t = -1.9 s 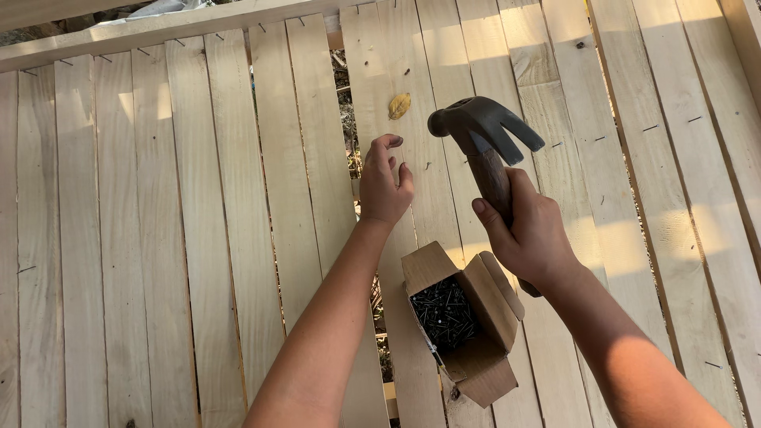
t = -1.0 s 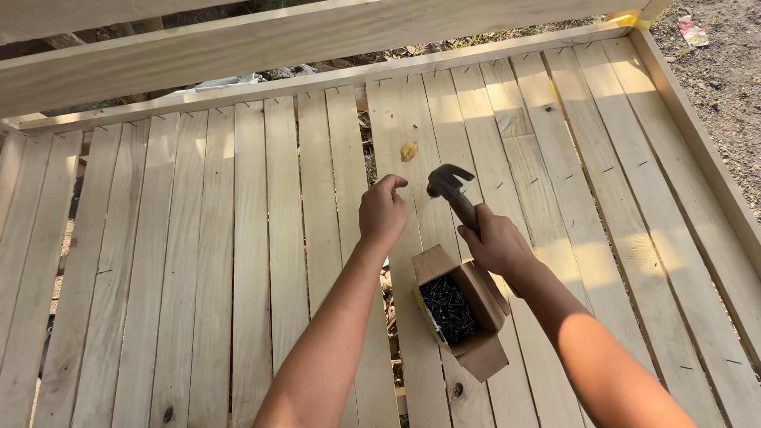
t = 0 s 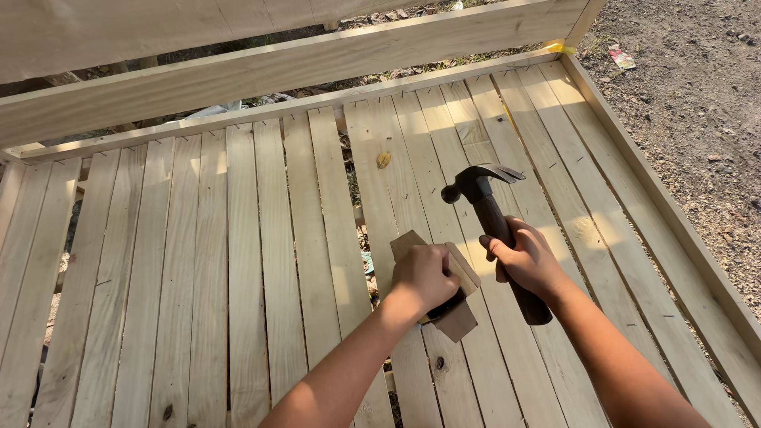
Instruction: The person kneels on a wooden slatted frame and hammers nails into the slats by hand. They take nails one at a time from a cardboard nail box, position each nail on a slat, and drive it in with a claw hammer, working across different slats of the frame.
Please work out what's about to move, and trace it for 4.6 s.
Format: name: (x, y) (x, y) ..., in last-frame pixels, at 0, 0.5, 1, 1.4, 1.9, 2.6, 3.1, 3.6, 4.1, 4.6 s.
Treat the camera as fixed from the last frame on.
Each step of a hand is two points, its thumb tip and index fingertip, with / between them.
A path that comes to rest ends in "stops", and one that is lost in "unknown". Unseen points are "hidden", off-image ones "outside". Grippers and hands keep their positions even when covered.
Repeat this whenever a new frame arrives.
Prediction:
claw hammer with wooden handle: (491, 221) (460, 210) (439, 199) (439, 205) (438, 208) (414, 219) (419, 210) (412, 196) (421, 198) (452, 202)
small steel nail: hidden (434, 232) (361, 215) (371, 206) (376, 208) (382, 210) stops
left hand: (445, 277)/(441, 273) (432, 233)/(426, 241) (368, 214)/(375, 207) (374, 210)/(371, 210) (376, 210)/(374, 212) (382, 214)/(378, 215) (383, 218)/(377, 215) (371, 236)/(348, 206) (373, 234)/(350, 192) (410, 245)/(418, 249)
right hand: (485, 244)/(490, 241) (443, 236)/(449, 221) (427, 224)/(432, 213) (426, 226)/(431, 217) (427, 229)/(433, 220) (410, 227)/(421, 222) (419, 222)/(430, 221) (411, 211)/(422, 208) (415, 210)/(426, 211) (449, 211)/(458, 222)

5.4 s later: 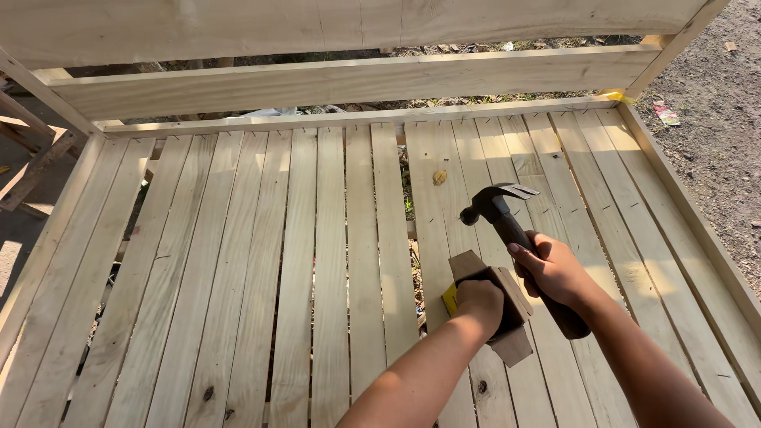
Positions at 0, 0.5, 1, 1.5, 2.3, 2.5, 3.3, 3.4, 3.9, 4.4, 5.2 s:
claw hammer with wooden handle: (516, 241) (531, 231) (440, 209) (424, 279) (424, 284) (423, 284) (430, 260) (429, 249) (429, 229) (418, 237) (522, 295)
yellow cardboard nail box: (492, 307) (492, 307) (492, 307) (492, 307) (492, 307) (492, 307) (492, 307) (492, 307) (492, 307) (492, 307) (440, 286)
left hand: (486, 319)/(489, 311) (501, 297)/(506, 293) (484, 273)/(475, 268) (374, 249)/(368, 253) (401, 225)/(397, 225) (401, 224)/(398, 225) (402, 232)/(396, 209) (402, 232)/(396, 211) (404, 252)/(387, 213) (401, 259)/(390, 216) (449, 262)/(436, 243)
right hand: (511, 246)/(521, 259) (518, 227)/(531, 250) (426, 205)/(438, 220) (419, 276)/(416, 288) (420, 282)/(414, 293) (419, 282)/(415, 295) (419, 261)/(422, 276) (418, 256)/(426, 266) (417, 234)/(427, 246) (407, 237)/(423, 251) (514, 282)/(507, 301)

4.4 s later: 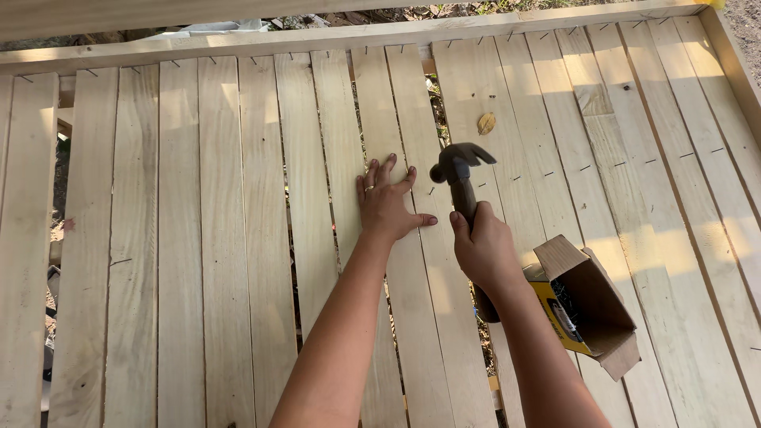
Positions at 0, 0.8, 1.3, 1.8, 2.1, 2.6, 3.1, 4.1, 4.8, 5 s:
claw hammer with wooden handle: (466, 208) (629, 293) (571, 271) (551, 257) (555, 255) (552, 250) (557, 245) (433, 220) stops
yellow cardboard nail box: (580, 306) (551, 304) (507, 258) (506, 268) stops
small steel nail: hidden hidden hidden hidden hidden hidden hidden (414, 258) (407, 252) (380, 225)
left hand: (432, 228)/(413, 173) (504, 237)/(486, 212) (480, 231)/(482, 226) (493, 251)/(490, 239) (490, 239)/(488, 232) (481, 255)/(478, 238) (492, 234)/(488, 230) (414, 269)/(411, 263) (402, 255)/(411, 248) (377, 223)/(386, 221)
right hand: (454, 209)/(472, 224) (622, 279)/(603, 298) (560, 264)/(551, 288) (541, 248)/(530, 265) (549, 245)/(536, 264) (544, 242)/(530, 261) (550, 236)/(536, 250) (412, 243)/(423, 236) (406, 236)/(417, 225) (405, 233)/(423, 224)

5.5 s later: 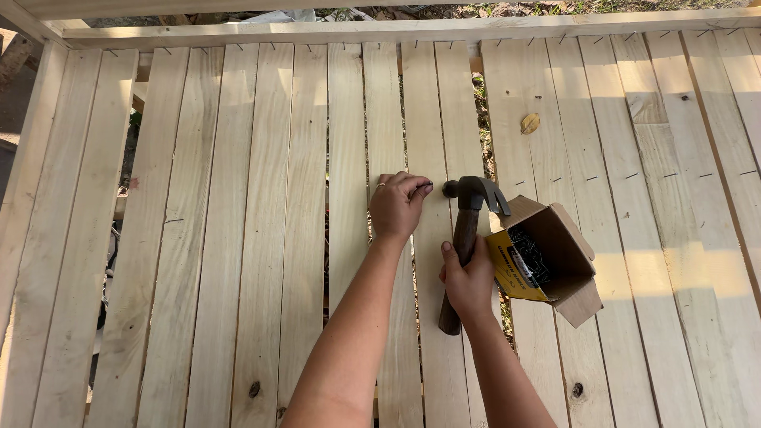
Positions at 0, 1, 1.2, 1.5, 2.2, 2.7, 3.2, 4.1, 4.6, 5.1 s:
claw hammer with wooden handle: (464, 238) (465, 239) (466, 239) (462, 240) (462, 241) (466, 241) (476, 217) (476, 203) (551, 223) (603, 257)
left hand: (430, 184)/(426, 185) (430, 188)/(427, 188) (428, 188)/(425, 188) (426, 188)/(425, 188) (427, 190)/(424, 189) (426, 185)/(424, 186) (426, 185)/(425, 187) (402, 192)/(405, 155) (466, 172)/(480, 171) (511, 242)/(515, 236)
right hand: (445, 244)/(453, 250) (444, 244)/(453, 252) (445, 244)/(453, 248) (442, 245)/(451, 251) (443, 246)/(451, 245) (446, 249)/(456, 253) (462, 220)/(467, 234) (462, 212)/(471, 218) (542, 219)/(537, 238) (595, 253)/(581, 268)

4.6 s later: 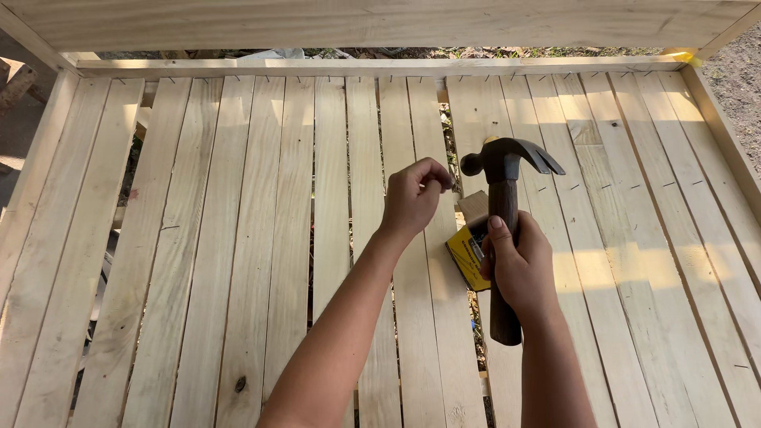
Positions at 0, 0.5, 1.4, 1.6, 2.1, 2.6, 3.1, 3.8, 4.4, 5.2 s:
claw hammer with wooden handle: (503, 220) (550, 251) (533, 230) (506, 222) (414, 257) (417, 257) (426, 236) (402, 213) (400, 209) (566, 240)
small steel nail: hidden hidden (502, 238) (424, 198) (364, 188) (366, 194) stops
left hand: (434, 183)/(446, 181) (480, 249)/(484, 244) (502, 240)/(484, 236) (423, 201)/(425, 191) (364, 190)/(364, 190) (366, 196)/(368, 197) (371, 203)/(365, 182) (373, 206)/(356, 174) (338, 210)/(324, 169) (502, 259)/(504, 252)
right hand: (495, 217)/(493, 234) (543, 247)/(534, 262) (508, 236)/(515, 235) (482, 233)/(483, 227) (396, 265)/(403, 265) (402, 268)/(408, 268) (414, 238)/(417, 248) (394, 222)/(407, 221) (388, 217)/(406, 216) (557, 237)/(551, 251)

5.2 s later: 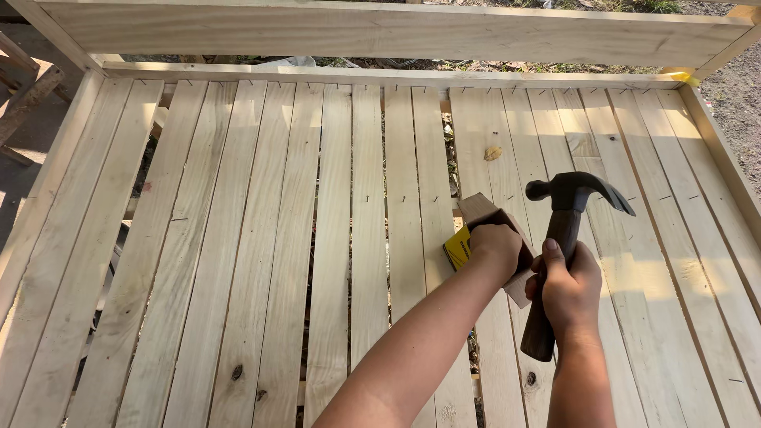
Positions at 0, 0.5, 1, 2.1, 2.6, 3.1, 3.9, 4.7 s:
claw hammer with wooden handle: (559, 245) (527, 247) (527, 251) (521, 232) (479, 218) (408, 217) (403, 254) (363, 221)
small steel nail: hidden hidden hidden (491, 236) (451, 223) (351, 200) (338, 205) (341, 208)
left hand: (499, 266)/(502, 259) (499, 263)/(496, 260) (489, 254)/(486, 254) (485, 235)/(493, 220) (445, 222)/(446, 203) (353, 198)/(356, 204) (336, 204)/(335, 207) (341, 207)/(337, 210)
right hand: (550, 241)/(544, 255) (516, 243)/(513, 255) (518, 246)/(511, 262) (494, 241)/(503, 238) (455, 218)/(461, 217) (389, 220)/(396, 223) (385, 266)/(391, 257) (356, 221)/(367, 234)

